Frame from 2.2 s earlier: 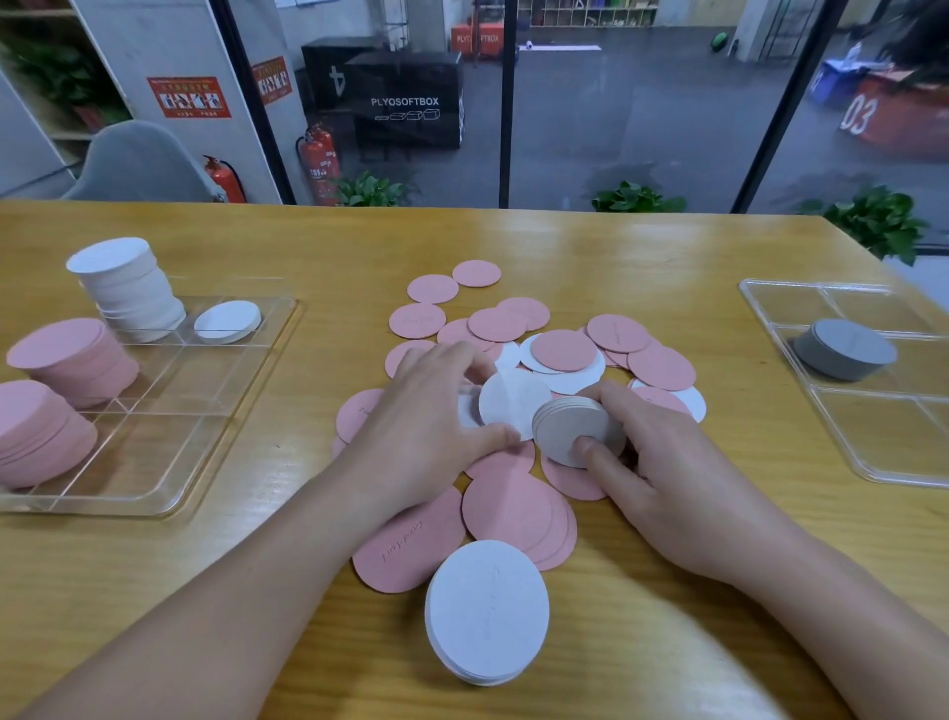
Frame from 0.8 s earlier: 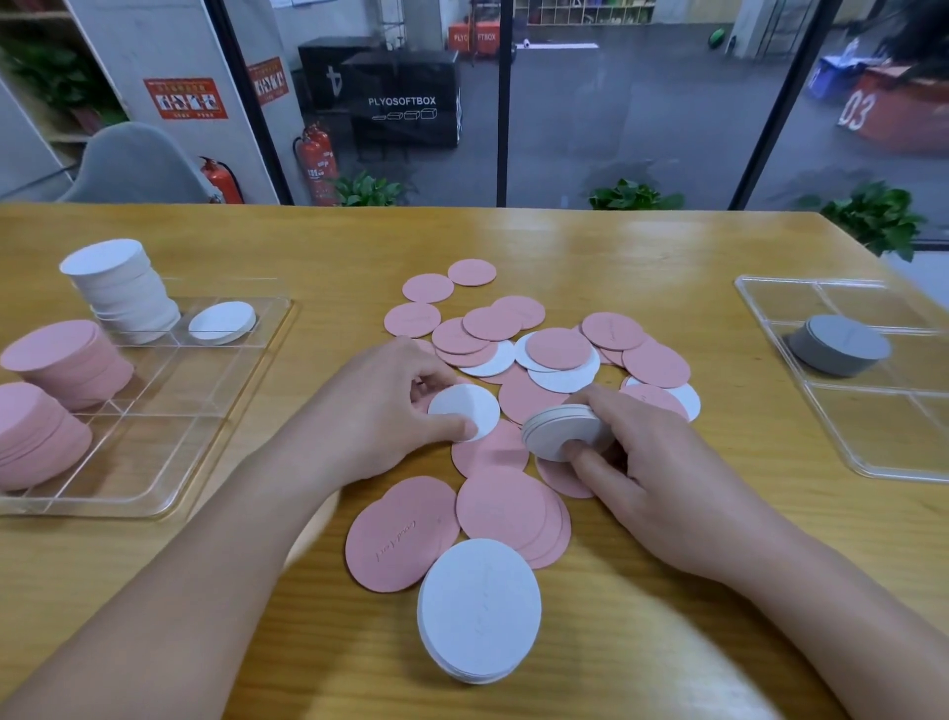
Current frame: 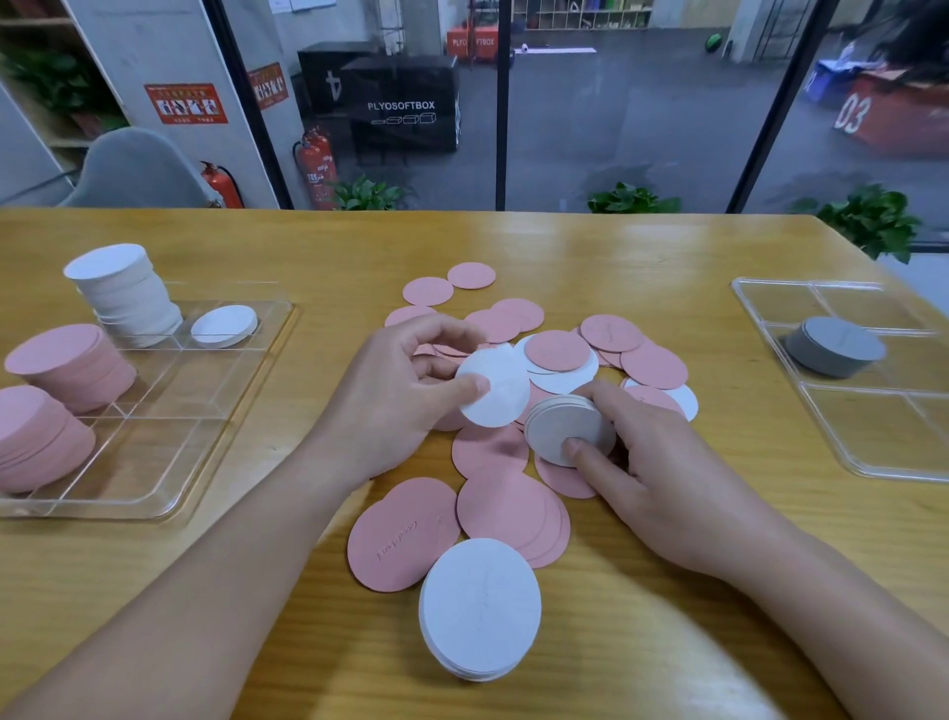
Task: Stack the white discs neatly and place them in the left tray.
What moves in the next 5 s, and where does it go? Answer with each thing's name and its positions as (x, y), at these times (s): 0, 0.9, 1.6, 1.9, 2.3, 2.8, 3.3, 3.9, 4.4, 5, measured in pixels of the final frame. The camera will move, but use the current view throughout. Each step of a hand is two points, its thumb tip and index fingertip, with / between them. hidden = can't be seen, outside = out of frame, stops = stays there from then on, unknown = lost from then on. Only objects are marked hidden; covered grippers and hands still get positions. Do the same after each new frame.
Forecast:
small stack of white discs: (568, 429) (564, 432) (564, 431) (565, 432) (565, 431) (566, 430) (569, 431) (565, 430) (584, 430) (633, 453)
white disc: (498, 357) (498, 357) (494, 366) (478, 378) (472, 376) (487, 360) (498, 399) hidden hidden hidden
pink disc: (558, 350) (558, 350) (558, 350) (558, 350) (558, 350) (558, 350) (558, 350) (558, 350) (526, 370) (485, 395)
left hand: (476, 389)/(483, 360) (493, 381)/(522, 375) (481, 405)/(477, 397) (486, 389)/(473, 390) (486, 392)/(466, 362) (462, 353)/(474, 360) (477, 386)/(490, 363) (490, 369)/(531, 367) (560, 369)/(568, 370) (500, 403)/(510, 377)
right hand: (576, 448)/(585, 441) (576, 452)/(592, 452) (575, 450)/(591, 453) (576, 450)/(586, 448) (575, 450)/(586, 449) (574, 450)/(575, 438) (575, 451)/(578, 442) (576, 452)/(586, 450) (593, 450)/(604, 451) (646, 476)/(651, 469)

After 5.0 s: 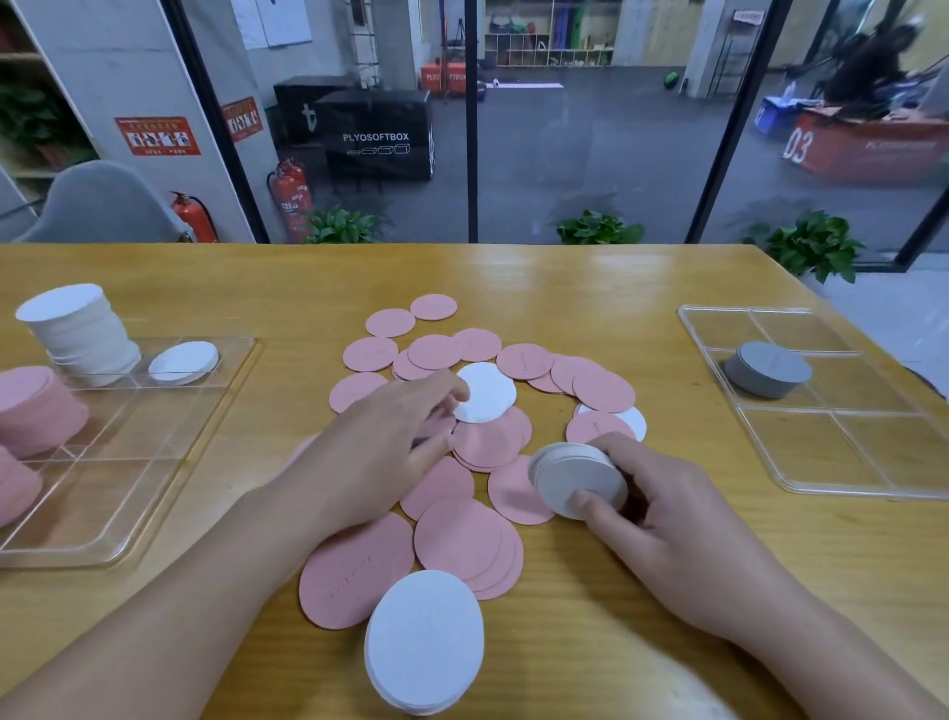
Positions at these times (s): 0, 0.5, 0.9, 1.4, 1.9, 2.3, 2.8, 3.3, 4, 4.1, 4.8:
small stack of white discs: (577, 480) (570, 483) (565, 484) (566, 482) (566, 484) (568, 488) (557, 488) stops
white disc: hidden (402, 444) (412, 466) (407, 437) (422, 393) (480, 438) hidden hidden hidden hidden hidden
white disc: (483, 396) (483, 396) (483, 396) (483, 396) (483, 396) (483, 396) (483, 396) (479, 396) (476, 416) (481, 419) hidden
pink disc: (437, 428) (430, 453) (430, 447) (436, 438) (445, 447) hidden hidden hidden hidden hidden hidden
left hand: (453, 434)/(463, 409) (433, 455)/(425, 431) (442, 417)/(426, 392) (404, 399)/(420, 403) (400, 379)/(408, 387) (457, 439)/(464, 402) (495, 458)/(528, 459) (485, 407)/(464, 384) (462, 413)/(464, 386) (464, 409)/(462, 399) (474, 394)/(492, 389)
right hand: (589, 501)/(594, 494) (578, 508)/(582, 498) (571, 511)/(561, 480) (570, 507)/(561, 478) (572, 506)/(569, 481) (573, 508)/(572, 485) (569, 510)/(553, 489) (569, 507)/(565, 498) (568, 509)/(561, 490) (569, 508)/(561, 489) (562, 506)/(565, 496)

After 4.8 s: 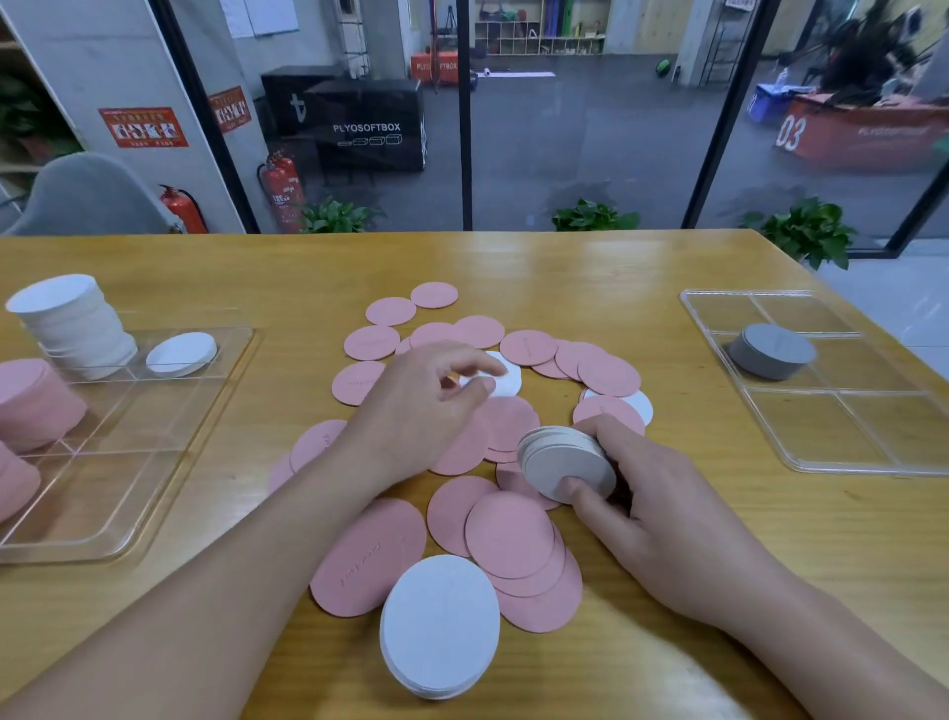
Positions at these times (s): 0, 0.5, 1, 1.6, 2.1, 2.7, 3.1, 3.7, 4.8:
small stack of white discs: (566, 463) (566, 462) (566, 464) (570, 459) (565, 457) (565, 458) (564, 461) (567, 462) (648, 514)
white disc: (494, 377) (485, 379) (480, 386) (515, 427) hidden hidden hidden hidden hidden
white disc: hidden hidden (502, 369) (502, 369) (502, 369) (490, 370) (472, 371) (500, 411) hidden
left hand: (480, 379)/(498, 374) (488, 388)/(474, 364) (469, 385)/(469, 369) (498, 401)/(499, 395) (478, 385)/(499, 389) (504, 378)/(480, 352) (469, 354)/(474, 345) (473, 430)/(473, 403) (519, 416)/(553, 415)
right hand: (573, 489)/(576, 478) (575, 487)/(574, 474) (575, 489)/(575, 471) (579, 483)/(575, 465) (575, 484)/(567, 457) (573, 482)/(575, 469) (575, 484)/(577, 472) (577, 484)/(572, 467) (652, 537)/(652, 517)

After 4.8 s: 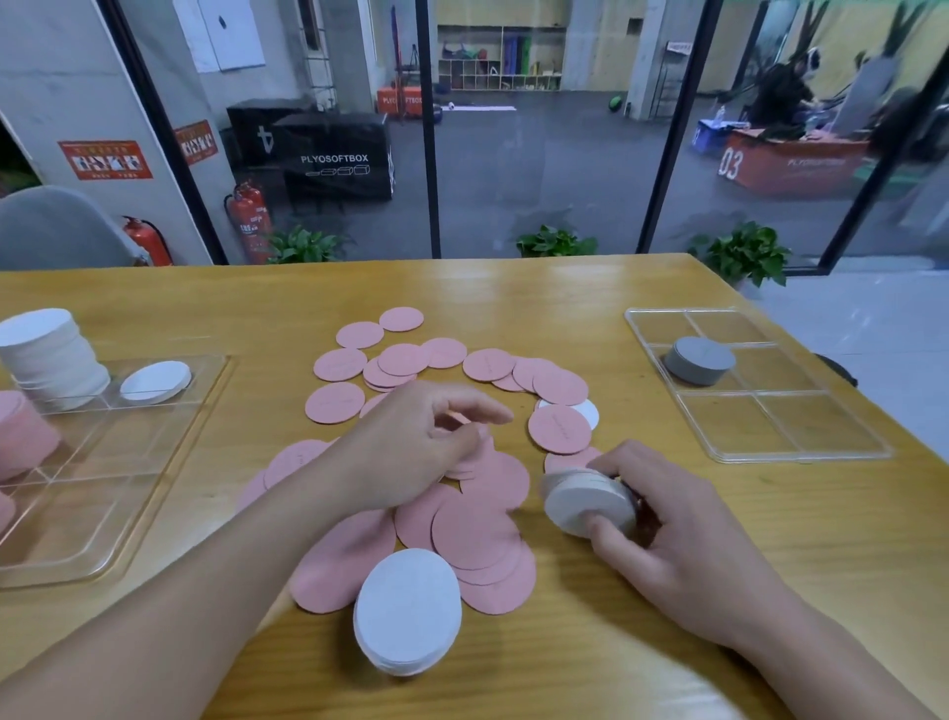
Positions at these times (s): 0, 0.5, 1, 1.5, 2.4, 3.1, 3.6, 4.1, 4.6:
small stack of white discs: (589, 502) (579, 494) (579, 489) (581, 491) (530, 455) (499, 458) (475, 449) (408, 581) (406, 602)
tall stack of white discs: (408, 612) (408, 612) (408, 612) (408, 612) (408, 612) (408, 612) (408, 612) (408, 612) (416, 648)
white disc: (584, 414) (587, 413) (557, 407) (511, 390) (476, 463) hidden hidden hidden hidden
left hand: (477, 424)/(507, 421) (558, 405)/(599, 408) (553, 399)/(551, 386) (487, 376)/(493, 391) (451, 450)/(466, 438) (441, 463)/(472, 436) (454, 445)/(455, 449) (376, 531)/(406, 575) (384, 566)/(376, 603)
right hand: (593, 523)/(591, 503) (579, 520)/(582, 493) (580, 509)/(584, 493) (581, 508)/(581, 486) (533, 471)/(526, 449) (505, 478)/(504, 461) (500, 439)/(499, 426) (434, 559)/(451, 576) (401, 615)/(517, 661)

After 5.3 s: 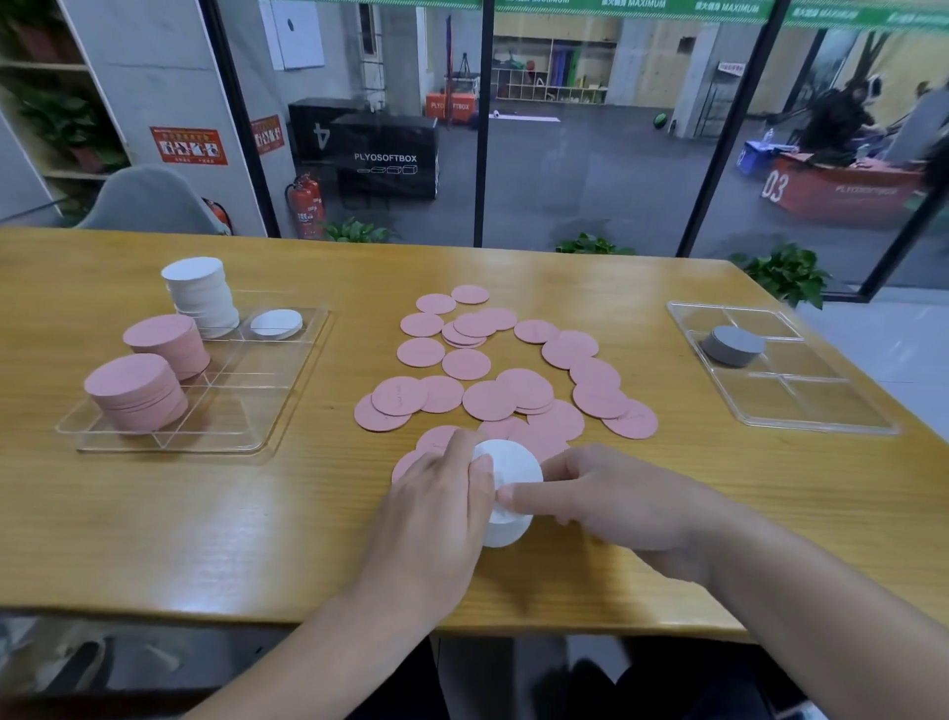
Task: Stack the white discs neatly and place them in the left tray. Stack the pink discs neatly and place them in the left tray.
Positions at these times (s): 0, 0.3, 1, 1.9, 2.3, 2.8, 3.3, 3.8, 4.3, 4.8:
small stack of white discs: (506, 475) (503, 482) (500, 518) (505, 527) (450, 417) (304, 264) (260, 292) stops
tall stack of white discs: (504, 508) (501, 510) (497, 483) (503, 497) (451, 418) (310, 282) (269, 309) stops
left hand: (480, 458)/(491, 464) (476, 460)/(497, 460) (502, 542)/(492, 455) (490, 538)/(491, 462) (446, 466)/(442, 378) (291, 291)/(298, 268) (260, 316)/(253, 311) (276, 320)/(264, 317) (269, 311)/(272, 310) (488, 446)/(462, 388)
right hand: (506, 494)/(538, 523) (496, 509)/(516, 496) (503, 539)/(520, 439) (524, 540)/(511, 453) (468, 415)/(479, 391) (314, 261)/(326, 285) (265, 284)/(290, 303) (274, 275)/(300, 309) (314, 272)/(323, 296) (536, 444)/(532, 418)

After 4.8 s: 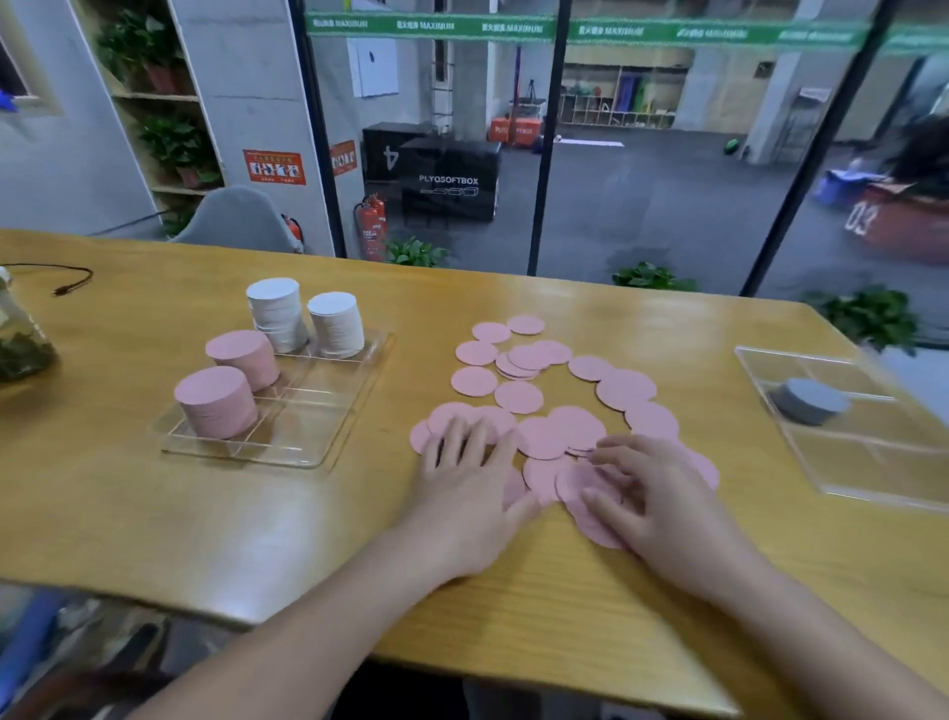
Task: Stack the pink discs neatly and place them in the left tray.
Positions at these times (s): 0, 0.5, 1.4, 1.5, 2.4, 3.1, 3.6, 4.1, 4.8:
pink disc: (540, 436) (569, 422) (573, 403) (566, 417) (603, 435) hidden hidden hidden hidden
pink disc: (587, 484) (593, 463) (616, 465) (625, 468) (608, 429) (621, 442) (643, 437) (625, 457) (635, 452)
pink disc: hidden (595, 501) (595, 501) (595, 501) (595, 501) (594, 496) (590, 432) (620, 457) hidden
left hand: (536, 487)/(514, 424) (555, 420)/(546, 413) (551, 381)/(554, 404) (556, 380)/(556, 410) (585, 432)/(584, 414) (594, 511)/(595, 472) (566, 422)/(583, 431) (582, 448)/(604, 410) (571, 436)/(565, 426)
right hand: (587, 492)/(584, 463) (585, 478)/(592, 427) (616, 488)/(622, 452) (623, 472)/(645, 454) (649, 437)/(600, 399) (628, 449)/(628, 442) (652, 436)/(646, 443) (631, 461)/(617, 440) (637, 455)/(647, 462)

